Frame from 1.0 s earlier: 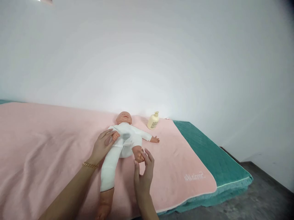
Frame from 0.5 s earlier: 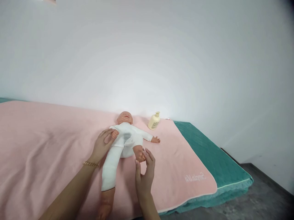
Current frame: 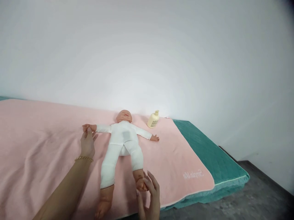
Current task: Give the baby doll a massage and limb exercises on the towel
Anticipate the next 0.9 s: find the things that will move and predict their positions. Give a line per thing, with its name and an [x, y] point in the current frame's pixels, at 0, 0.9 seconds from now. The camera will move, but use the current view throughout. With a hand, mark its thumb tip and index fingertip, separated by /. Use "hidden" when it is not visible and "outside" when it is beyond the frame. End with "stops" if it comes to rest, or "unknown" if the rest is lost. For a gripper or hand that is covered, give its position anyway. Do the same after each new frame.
left hand: [90, 128]/[93, 126] [98, 127]/[98, 125]

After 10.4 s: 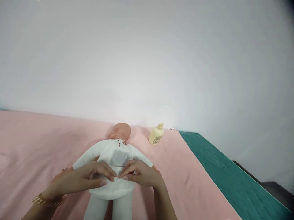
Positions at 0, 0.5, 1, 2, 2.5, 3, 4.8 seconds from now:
left hand: [107, 183]/[112, 182] [115, 173]/[116, 179] [116, 168]/[111, 178] [112, 160]/[117, 150] [113, 158]/[117, 149] [112, 159]/[117, 149] [115, 168]/[112, 177]
right hand: [122, 180]/[116, 180] [121, 177]/[114, 181] [120, 172]/[115, 176] [122, 154]/[120, 148] [121, 154]/[120, 148] [119, 155]/[118, 149] [120, 171]/[119, 181]

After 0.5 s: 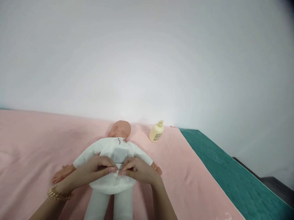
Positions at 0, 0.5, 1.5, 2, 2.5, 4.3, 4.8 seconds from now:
left hand: [115, 169]/[116, 176] [116, 165]/[111, 174] [112, 157]/[117, 148] [113, 155]/[117, 147] [112, 156]/[117, 147] [115, 164]/[112, 174] [116, 162]/[112, 171]
right hand: [121, 174]/[115, 177] [120, 168]/[115, 173] [122, 151]/[120, 146] [121, 151]/[120, 145] [119, 152]/[118, 146] [120, 168]/[120, 177] [120, 161]/[119, 170]

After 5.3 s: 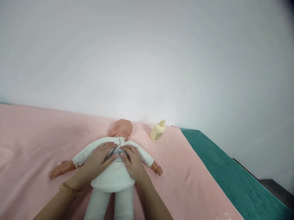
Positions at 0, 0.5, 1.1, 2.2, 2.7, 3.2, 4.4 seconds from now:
left hand: [117, 154]/[118, 148] [115, 152]/[118, 146] [117, 150]/[118, 142] [110, 193]/[115, 194] [110, 187]/[113, 186] [112, 177]/[115, 177] [115, 154]/[117, 148]
right hand: [120, 153]/[119, 148] [118, 153]/[117, 146] [119, 151]/[118, 142] [117, 188]/[125, 190] [119, 178]/[124, 184] [119, 168]/[123, 177] [123, 155]/[122, 147]

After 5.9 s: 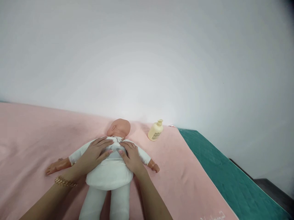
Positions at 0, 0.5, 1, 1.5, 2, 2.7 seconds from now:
right hand: [118, 150]/[118, 144] [115, 171]/[120, 178] [111, 180]/[121, 183] [115, 166]/[114, 173] [118, 159]/[117, 167] [119, 154]/[120, 144]

